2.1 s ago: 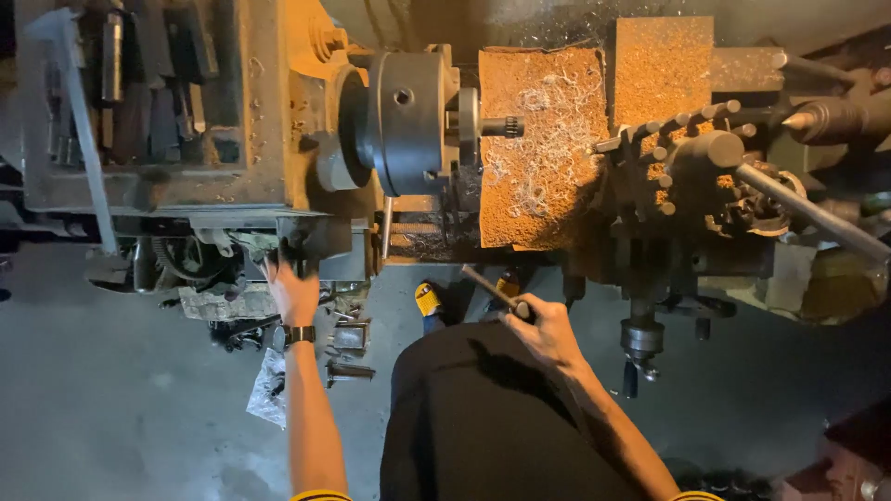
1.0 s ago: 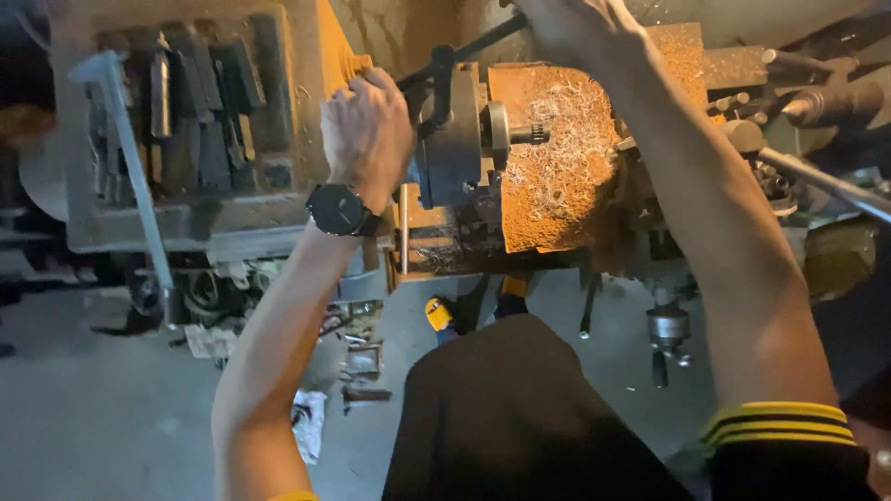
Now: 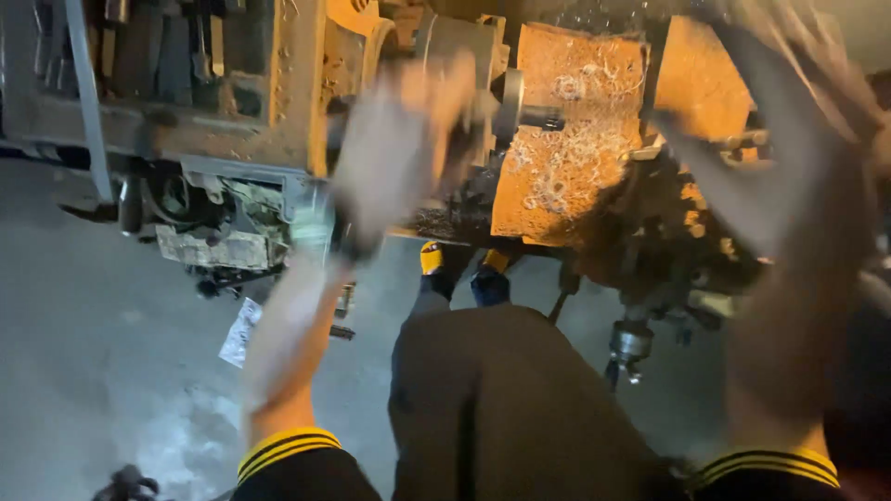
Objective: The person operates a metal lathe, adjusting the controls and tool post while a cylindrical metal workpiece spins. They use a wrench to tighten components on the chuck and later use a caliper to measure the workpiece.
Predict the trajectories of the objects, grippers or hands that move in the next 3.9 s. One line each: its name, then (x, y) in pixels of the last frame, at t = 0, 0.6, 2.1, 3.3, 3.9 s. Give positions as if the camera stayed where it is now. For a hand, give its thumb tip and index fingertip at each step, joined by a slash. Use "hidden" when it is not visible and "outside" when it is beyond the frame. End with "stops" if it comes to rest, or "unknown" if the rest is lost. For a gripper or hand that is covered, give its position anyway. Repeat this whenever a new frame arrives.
T-handle chuck key: (454, 139) (413, 207) (401, 201) stops
short brass cylinder: hidden hidden (685, 349) (603, 336) (596, 332)
left hand: (463, 126)/(463, 55) (421, 198)/(415, 199) (318, 221)/(308, 222) (309, 232)/(306, 225) (369, 209)/(341, 188)
right hand: (659, 90)/(703, 23) (577, 417)/(588, 425) (697, 350)/(683, 334) (569, 346)/(584, 331) (563, 344)/(577, 329)

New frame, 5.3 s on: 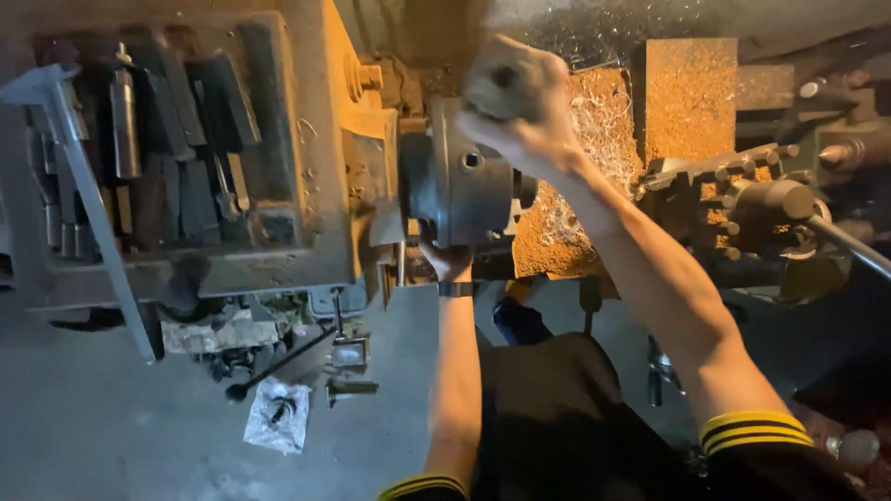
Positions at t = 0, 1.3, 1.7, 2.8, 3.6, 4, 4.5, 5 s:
short brass cylinder: (504, 81) (609, 346) (628, 361) (619, 356) (618, 355) (617, 355) (618, 355) (694, 221)
left hand: (426, 243)/(438, 256) (342, 328)/(327, 335) (346, 322)/(348, 330) (346, 326)/(340, 313) (341, 328)/(338, 317) (343, 326)/(340, 318) (340, 327)/(336, 315) (560, 271)/(559, 262)
right hand: (474, 116)/(492, 114) (589, 364)/(600, 353) (611, 375)/(617, 365) (607, 375)/(612, 360) (606, 373)/(612, 360) (607, 374)/(612, 361) (609, 375)/(613, 360) (671, 259)/(669, 208)

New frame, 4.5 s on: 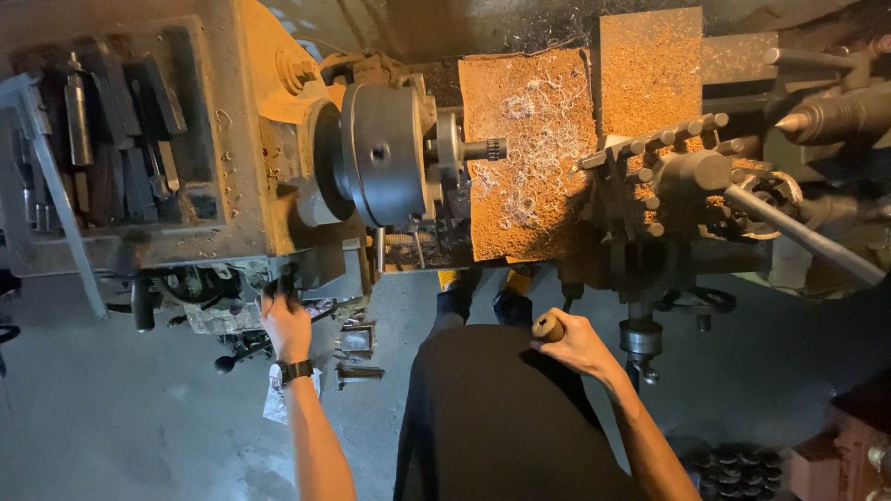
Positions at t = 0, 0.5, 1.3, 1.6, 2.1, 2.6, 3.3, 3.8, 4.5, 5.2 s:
short brass cylinder: (548, 328) (560, 182) (508, 97) (506, 92) (533, 262) (525, 322) stops
left hand: (290, 297)/(288, 286) (478, 242)/(478, 234) (493, 161)/(486, 153) (493, 163)/(486, 153) (292, 290)/(276, 299) (310, 286)/(298, 288) (302, 287)/(287, 282) (294, 297)/(288, 285) (292, 295)/(288, 285) (287, 294)/(290, 288)
right hand: (538, 347)/(543, 333) (543, 222)/(534, 170) (527, 112)/(511, 89) (524, 108)/(509, 84) (526, 290)/(515, 246) (522, 346)/(513, 311) (527, 354)/(521, 321) stops

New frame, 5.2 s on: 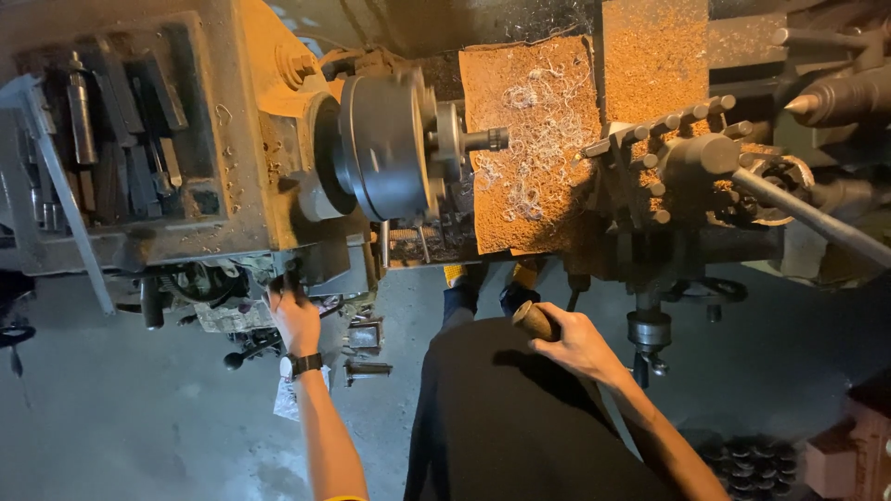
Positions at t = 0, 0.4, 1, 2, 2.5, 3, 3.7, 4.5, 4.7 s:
short brass cylinder: (535, 321) (536, 321) (532, 300) (568, 371) (556, 217) (508, 105) (509, 79) (549, 312) (559, 311)
round steel lathe chuck: (387, 145) (387, 145) (387, 145) (384, 166) (384, 143) stops
left hand: (293, 292)/(296, 287) (297, 294)/(299, 291) (297, 295)/(296, 284) (356, 170)/(347, 162) (455, 227)/(448, 217) (489, 150)/(473, 138) (490, 155)/(477, 142) (299, 280)/(301, 286) (306, 274)/(297, 273)
right hand: (530, 346)/(525, 312) (532, 346)/(526, 312) (524, 324)/(525, 291) (558, 387)/(559, 355) (538, 248)/(532, 196) (531, 120)/(506, 93) (530, 96)/(511, 69) (544, 329)/(544, 296) (551, 330)/(555, 295)

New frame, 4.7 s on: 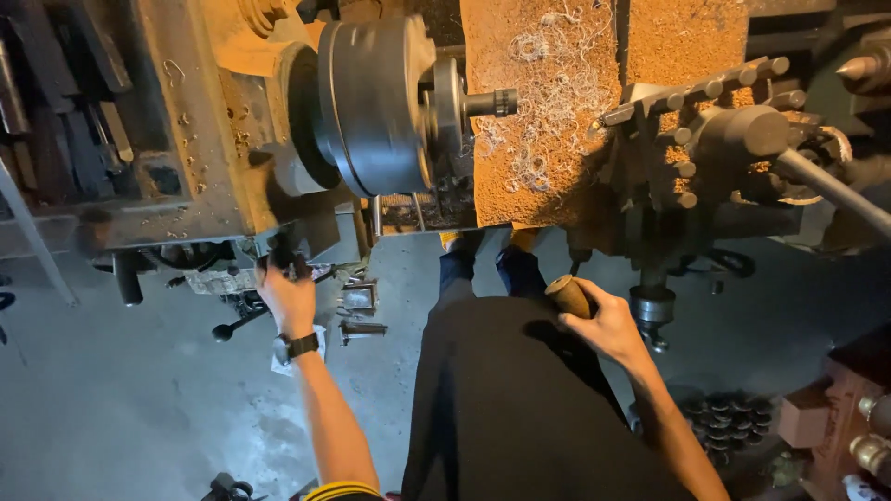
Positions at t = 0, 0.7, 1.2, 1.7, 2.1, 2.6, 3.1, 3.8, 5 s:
short brass cylinder: (569, 298) (569, 297) (568, 298) (571, 298) (569, 300) (559, 304) (549, 303) (539, 299) (530, 297)
left hand: (295, 255)/(284, 254) (284, 268)/(279, 255) (282, 270)/(276, 270) (292, 266)/(306, 283) (283, 271)/(302, 289) (275, 268)/(271, 274) (278, 268)/(264, 264) (299, 255)/(268, 254) (311, 258)/(272, 255)
right hand: (561, 318)/(566, 280) (558, 318)/(563, 280) (557, 319)/(564, 282) (561, 320)/(568, 283) (560, 320)/(567, 283) (548, 325)/(556, 287) (541, 323)/(548, 285) (532, 321)/(538, 284) (525, 320)/(529, 284)

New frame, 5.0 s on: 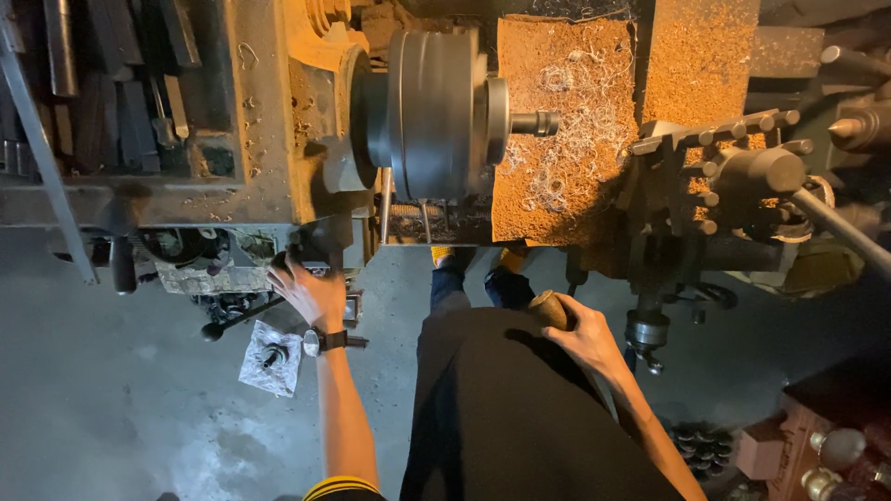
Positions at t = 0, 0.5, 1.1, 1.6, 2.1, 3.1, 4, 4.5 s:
short brass cylinder: (548, 310) (548, 308) (546, 305) (545, 304) (546, 304) (599, 319) (716, 330) hidden
left hand: (333, 256)/(294, 250) (306, 265)/(292, 245) (300, 260)/(300, 253) (301, 255)/(297, 245) (300, 258)/(298, 245) (303, 268)/(301, 274) (305, 277)/(303, 279) (314, 272)/(314, 278)
right hand: (544, 332)/(548, 298) (540, 331)/(545, 295) (541, 328)/(545, 293) (541, 327)/(544, 293) (540, 328)/(544, 292) (597, 338)/(597, 304) (697, 334)/(712, 311) unknown

